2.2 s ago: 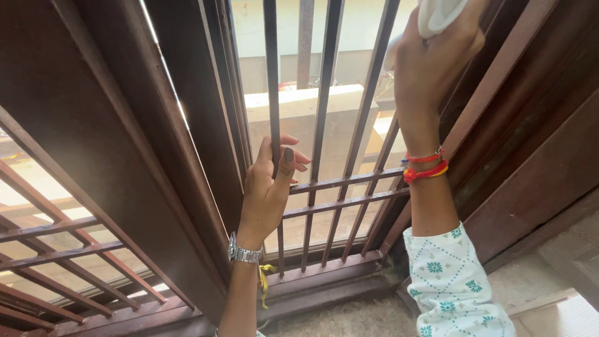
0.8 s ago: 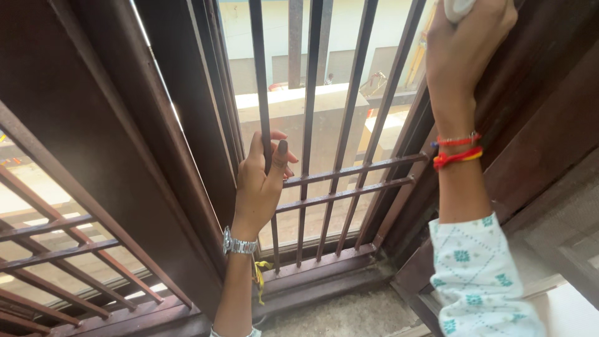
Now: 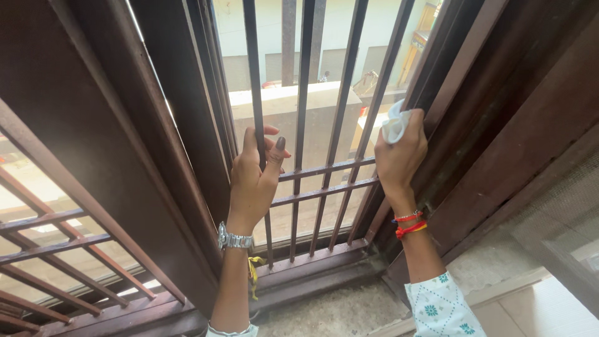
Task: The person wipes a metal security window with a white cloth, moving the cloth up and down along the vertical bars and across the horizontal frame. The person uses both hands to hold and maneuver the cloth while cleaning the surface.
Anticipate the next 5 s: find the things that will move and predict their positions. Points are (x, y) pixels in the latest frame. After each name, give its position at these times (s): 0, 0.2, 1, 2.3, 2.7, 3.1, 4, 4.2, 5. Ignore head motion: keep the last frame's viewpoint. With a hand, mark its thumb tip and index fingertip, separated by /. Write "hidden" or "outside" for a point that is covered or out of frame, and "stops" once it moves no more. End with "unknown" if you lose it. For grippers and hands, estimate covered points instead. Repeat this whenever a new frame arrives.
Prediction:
white cloth: (396, 124) (395, 131) (409, 148) (399, 156) (382, 165) (275, 218) (408, 17) outside (352, 155)
left hand: (283, 141)/(276, 133) (286, 142)/(278, 134) (287, 143)/(278, 133) (287, 146)/(276, 135) (296, 150)/(277, 134) stops
right hand: (387, 123)/(403, 121) (385, 133)/(401, 129) (392, 149)/(402, 135) (394, 154)/(403, 143) (378, 172)/(388, 149) (286, 204)/(281, 180) (381, 25)/(403, 16) outside (347, 156)/(368, 133)

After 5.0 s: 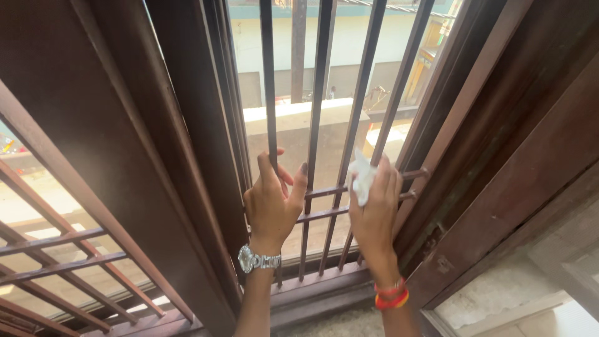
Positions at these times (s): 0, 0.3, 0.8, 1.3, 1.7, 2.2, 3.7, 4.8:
white cloth: (362, 176) (382, 182) (358, 55) (344, 125) (338, 161) (337, 171) (299, 53) (327, 61)
left hand: (305, 167)/(281, 152) (304, 168)/(280, 153) (301, 171)/(280, 157) (298, 175)/(280, 154) (298, 176)/(280, 155) (293, 171)/(279, 157) (349, 86)/(342, 53) (312, 81)/(307, 39)
right hand: (358, 177)/(379, 155) (374, 184)/(392, 152) (347, 33)/(357, 48) (335, 116)/(346, 120) (329, 156)/(342, 148) (330, 170)/(344, 157) (349, 153)/(354, 156) (327, 156)/(331, 147)

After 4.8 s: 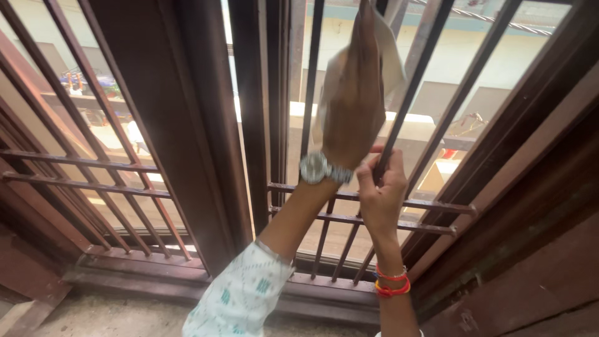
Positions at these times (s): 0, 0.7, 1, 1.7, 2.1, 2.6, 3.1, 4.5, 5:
white cloth: (386, 61) (344, 168) (336, 156) (381, 109) (350, 154) (313, 164) (325, 172) (399, 159) (389, 159)
left hand: (368, 80)/(366, 32) (347, 172)/(341, 154) (339, 189)/(341, 162) (346, 104)/(358, 76) (341, 163)/(336, 148) (295, 179)/(298, 163) (307, 171)/(312, 143) (346, 131)/(344, 121) (346, 120)/(339, 137)
right hand: (363, 161)/(369, 153) (363, 165)/(371, 150) (364, 163)/(373, 150) (361, 163)/(380, 150) (359, 170)/(372, 145) (346, 195)/(388, 170) (366, 204)/(360, 166) (441, 142)/(475, 132) (446, 150)/(474, 158)

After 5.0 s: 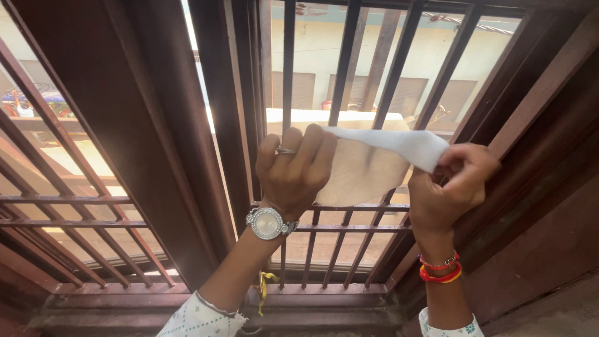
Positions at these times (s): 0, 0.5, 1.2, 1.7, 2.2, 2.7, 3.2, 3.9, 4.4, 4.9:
white cloth: (370, 164) (381, 141) (377, 139) (353, 191) (364, 185) (344, 170) (353, 176) (421, 60) (416, 75) (397, 156)
left hand: (322, 129)/(317, 147) (353, 130)/(324, 106) (356, 135)/(328, 130) (337, 177)/(313, 190) (332, 161)/(316, 175) (344, 146)/(325, 154) (369, 158)/(346, 154) (386, 57)/(387, 48) (386, 67)/(384, 56) (372, 145)/(376, 147)
right hand: (423, 148)/(451, 154) (418, 134)/(436, 107) (429, 96)/(417, 107) (390, 173)/(394, 164) (429, 166)/(429, 155) (366, 174)/(380, 155) (366, 197)/(364, 188) (461, 45)/(463, 29) (453, 72)/(416, 77) (422, 152)/(397, 150)

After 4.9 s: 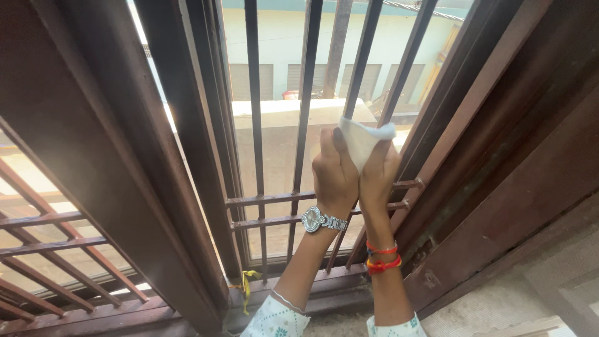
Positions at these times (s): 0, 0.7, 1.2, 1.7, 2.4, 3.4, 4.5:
white cloth: (363, 140) (355, 162) (334, 11) (319, 117) (301, 185) (274, 83) (267, 187)
left hand: (339, 132)/(343, 134) (318, 178)/(315, 160) (314, 34)/(308, 41) (300, 125)/(298, 138) (286, 203)/(272, 183) (253, 85)/(255, 99) (257, 204)/(238, 182)
right hand: (386, 135)/(362, 135) (361, 165)/(379, 153) (356, 9)/(337, 18) (332, 111)/(319, 112) (319, 179)/(334, 162) (290, 83)/(280, 89) (283, 191)/(291, 166)

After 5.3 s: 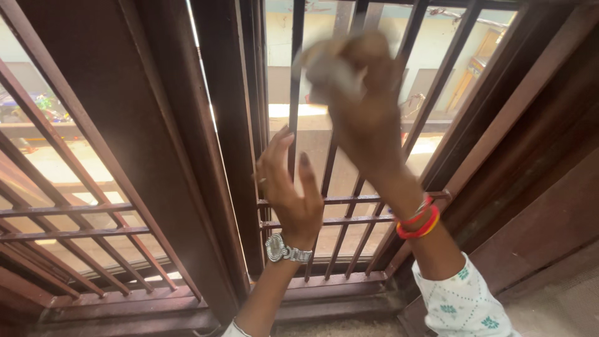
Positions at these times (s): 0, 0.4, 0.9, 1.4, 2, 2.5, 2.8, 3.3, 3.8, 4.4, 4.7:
white cloth: (332, 73) (319, 138) (296, 172) (342, 149) (405, 66) (440, 146) (438, 73) (534, 100) (441, 156) (435, 93) (425, 159)
left hand: (297, 156)/(283, 136) (271, 163)/(294, 155) (261, 173)/(283, 155) (274, 157)/(304, 178) (287, 152)/(306, 178) (289, 154)/(304, 176) (293, 156)/(305, 174) (299, 155)/(308, 169) (296, 153)/(306, 162) (295, 155)/(305, 163) (294, 156)/(305, 167)
right hand: (336, 104)/(321, 89) (333, 159)/(305, 144) (293, 184)/(289, 155) (322, 152)/(339, 148) (379, 70)/(406, 68) (417, 131)/(439, 140) (420, 78)/(434, 70) (481, 119)/(504, 107) (429, 147)/(440, 143) (418, 92)/(439, 84) (410, 154)/(429, 142)

